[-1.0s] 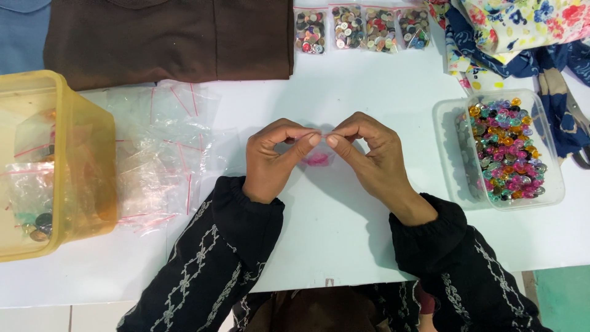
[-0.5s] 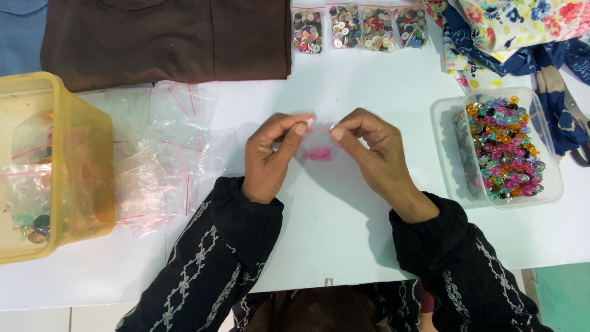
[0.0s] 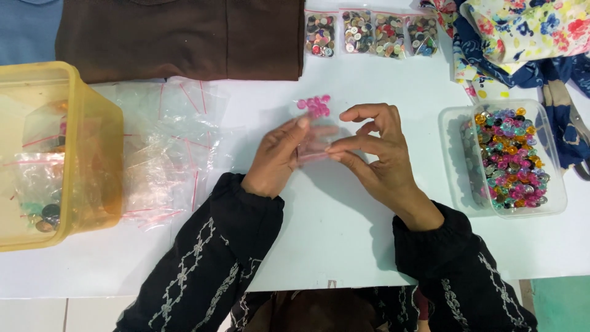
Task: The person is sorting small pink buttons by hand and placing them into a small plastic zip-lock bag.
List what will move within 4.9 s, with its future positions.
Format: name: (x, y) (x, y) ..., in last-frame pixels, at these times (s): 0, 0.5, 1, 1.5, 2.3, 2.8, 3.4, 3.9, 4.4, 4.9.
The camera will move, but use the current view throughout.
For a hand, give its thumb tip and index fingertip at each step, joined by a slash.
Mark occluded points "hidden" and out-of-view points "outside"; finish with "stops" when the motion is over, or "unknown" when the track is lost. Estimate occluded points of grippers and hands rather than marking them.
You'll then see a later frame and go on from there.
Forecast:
small zip-lock bag of pink buttons: (313, 130) (318, 129) (330, 129) (327, 129) (319, 153) (322, 151) (324, 145) (329, 142) (325, 121) (332, 115)
left hand: (307, 118)/(320, 116) (311, 121)/(309, 103) (316, 128)/(307, 114) (320, 135)/(308, 104) (322, 132)/(321, 127) (320, 130)/(320, 133) (321, 125)/(320, 124) (319, 125)/(319, 120) (338, 149)/(331, 114) (330, 145)/(319, 105)
right hand: (333, 149)/(328, 147) (337, 144)/(339, 133) (351, 125)/(358, 102) (346, 132)/(351, 109) (336, 143)/(338, 139) (339, 137)/(341, 143) (343, 131)/(342, 139) (348, 128)/(347, 137) (351, 128)/(338, 127) (335, 141)/(340, 126)

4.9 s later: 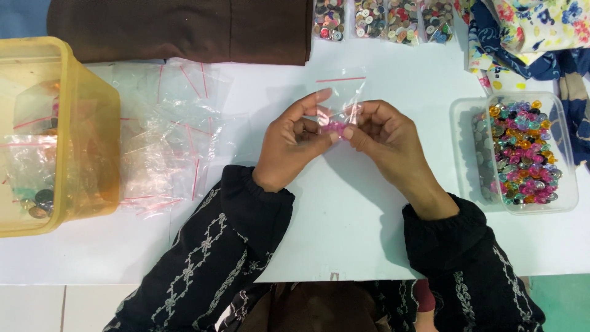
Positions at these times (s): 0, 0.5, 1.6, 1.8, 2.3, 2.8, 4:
small zip-lock bag of pink buttons: (340, 104) (350, 110) (340, 134) (338, 132) (354, 121) (341, 130) (15, 148)
left hand: (337, 136)/(326, 93) (336, 136)/(334, 105) (334, 123)/(337, 118) (327, 115)/(335, 112) (339, 130)/(341, 122) (328, 140)/(327, 139) outside/(14, 128)
right hand: (342, 132)/(348, 117) (335, 135)/(339, 129) (356, 121)/(348, 123) (357, 119)/(349, 122) (379, 103)/(367, 107) (362, 110)/(359, 108) (53, 181)/(32, 160)

